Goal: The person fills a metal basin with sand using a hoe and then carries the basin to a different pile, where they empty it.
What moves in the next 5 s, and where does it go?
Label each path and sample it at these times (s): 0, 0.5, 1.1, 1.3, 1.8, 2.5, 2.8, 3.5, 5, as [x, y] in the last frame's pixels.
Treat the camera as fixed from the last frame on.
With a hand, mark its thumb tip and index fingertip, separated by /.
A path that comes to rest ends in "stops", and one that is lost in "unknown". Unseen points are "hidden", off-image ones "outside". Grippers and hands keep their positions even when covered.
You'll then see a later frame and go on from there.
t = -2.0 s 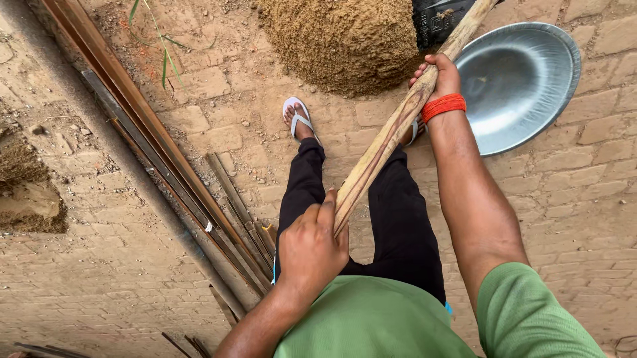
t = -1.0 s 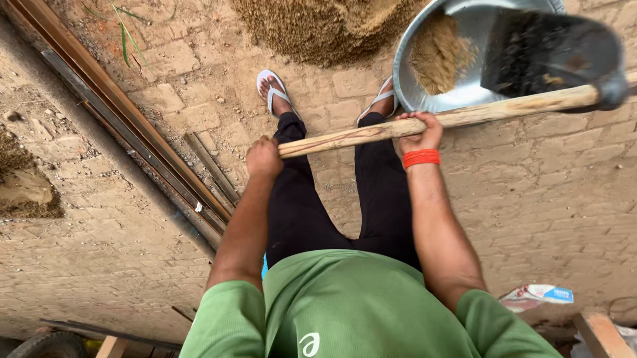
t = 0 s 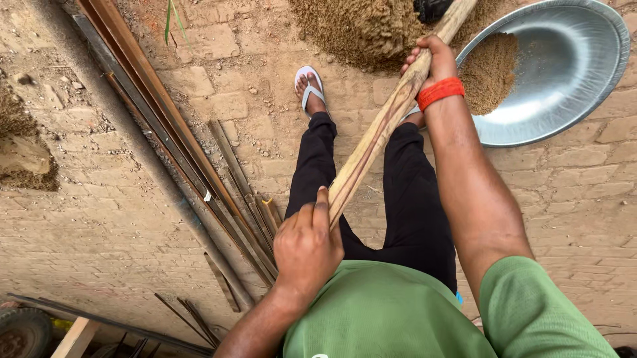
wooden-handled hoe: [413, 80] [517, 132] [532, 149] [528, 124] [430, 75] [526, 141] [516, 149] [435, 107] [397, 88]
round metal basin: [538, 75] [538, 75] [538, 75] [538, 75] [538, 75] [538, 75] [538, 75] [538, 75] [475, 120]
left hand: [330, 220]/[321, 188] [325, 273]/[330, 245] [327, 167]/[322, 159] [329, 190]/[326, 178] [336, 196]/[328, 167] [323, 252]/[326, 224] [325, 161]/[318, 155] [304, 225]/[303, 211] [423, 88]/[414, 81]
right hand: [422, 39]/[423, 42] [492, 127]/[489, 132] [490, 140]/[492, 143] [517, 112]/[516, 118] [459, 19]/[457, 26] [496, 135]/[494, 140] [473, 139]/[472, 141] [455, 65]/[450, 69] [535, 137]/[540, 138]

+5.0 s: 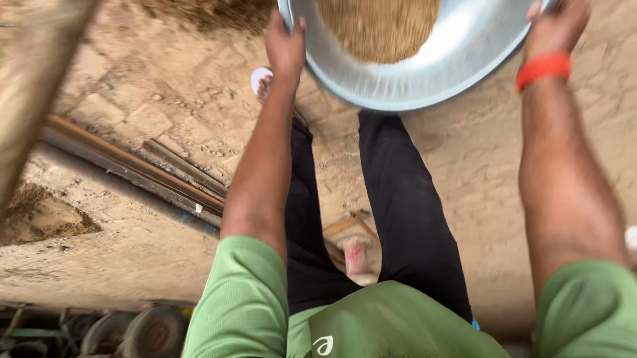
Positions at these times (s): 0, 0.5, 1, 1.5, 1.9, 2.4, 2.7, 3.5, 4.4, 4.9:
round metal basin: [413, 25] [249, 258] outside outside outside outside outside outside outside outside
left hand: [300, 16]/[289, 10] [195, 326]/[191, 315] outside outside outside outside outside [25, 355]/[27, 349] outside outside
right hand: [523, 11]/[530, 8] [349, 263]/[357, 250] outside outside outside outside outside outside outside outside

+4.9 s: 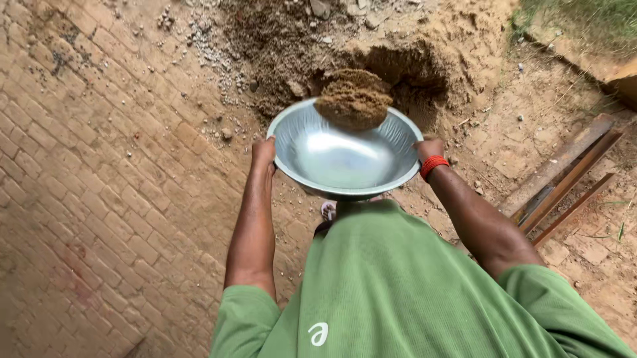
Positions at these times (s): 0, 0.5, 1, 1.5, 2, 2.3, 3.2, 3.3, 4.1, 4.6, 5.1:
round metal basin: [345, 149] [352, 133] [348, 165] [331, 201] [415, 266] [497, 310] outside outside outside outside outside
left hand: [274, 128]/[277, 135] [270, 134]/[273, 145] [289, 173]/[287, 167] [291, 209]/[288, 202] [371, 243]/[370, 232] [450, 283]/[453, 270] outside outside outside outside outside
right hand: [415, 139]/[416, 133] [430, 129]/[430, 120] [415, 165]/[416, 160] [412, 259]/[415, 252] [447, 328]/[432, 316] outside/[488, 354] outside outside outside outside outside

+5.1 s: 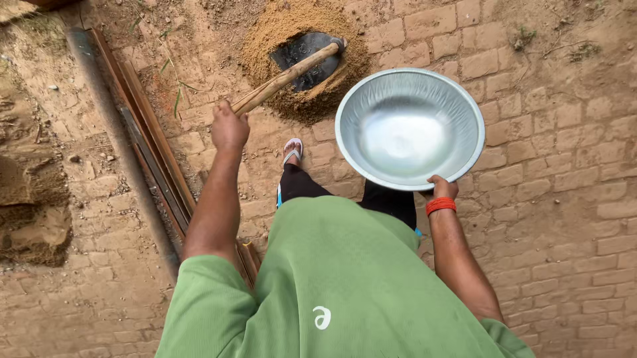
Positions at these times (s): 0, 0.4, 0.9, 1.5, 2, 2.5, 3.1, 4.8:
wooden-handled hoe: [297, 70] [295, 69] [253, 105] [283, 115] [321, 117] [355, 78] [356, 97] [337, 106]
round metal basin: [410, 129] [423, 98] [424, 86] [409, 80] [400, 79] stops
left hand: [243, 114]/[225, 105] [231, 121]/[214, 116] [222, 148]/[215, 152] [253, 159]/[238, 151] [263, 217]/[247, 213] [304, 161]/[296, 151] [321, 168]/[308, 156] [306, 158]/[296, 149]
right hand: [431, 175]/[440, 165] [435, 139]/[443, 133] [422, 130]/[424, 128] [383, 128]/[392, 126] [294, 123]/[296, 124] [322, 49]/[322, 52] [335, 74]/[337, 75] unknown

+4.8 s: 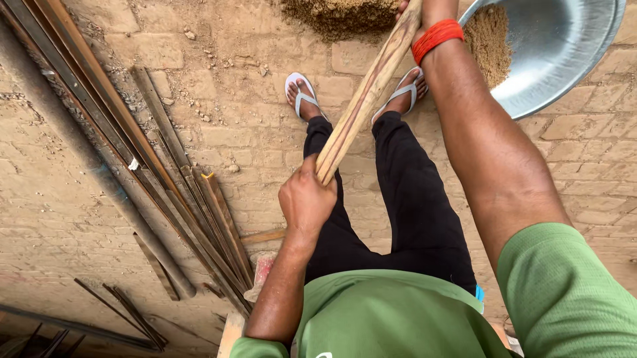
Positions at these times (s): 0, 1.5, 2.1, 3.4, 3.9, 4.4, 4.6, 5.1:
wooden-handled hoe: [393, 55] [496, 115] [370, 60] [494, 125] [471, 78] [342, 60] [348, 69] [498, 127]
left hand: [331, 175]/[318, 153] [320, 188]/[314, 176] [316, 178]/[295, 148] [314, 192]/[311, 174] [340, 177]/[337, 154] [302, 178]/[284, 160] [290, 199]/[271, 181] [309, 252]/[309, 228]

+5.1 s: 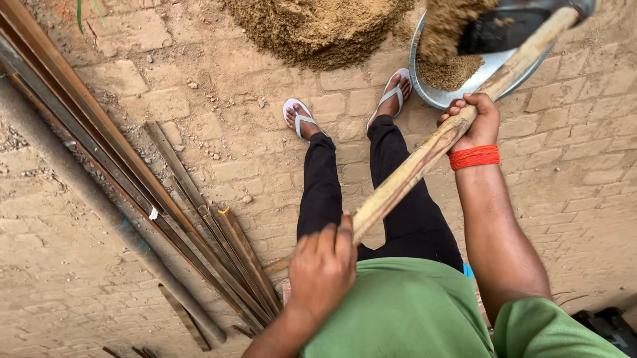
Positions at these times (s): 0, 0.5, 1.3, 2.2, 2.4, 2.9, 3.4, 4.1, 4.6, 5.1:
wooden-handled hoe: [478, 101] [455, 113] [343, 60] [339, 55] [339, 55] [339, 55] [339, 55] [339, 55] hidden hidden
round metal basin: [483, 52] [483, 52] [483, 52] [466, 72] [458, 73] [380, 210] [322, 274] outside outside outside
left hand: [344, 236]/[339, 215] [311, 190]/[301, 180] [349, 137]/[334, 121] [402, 72]/[395, 75] [380, 83]/[373, 85] [311, 247]/[311, 251] outside outside outside outside
right hand: [464, 93]/[465, 98] [424, 113]/[424, 115] [375, 64]/[368, 60] unknown

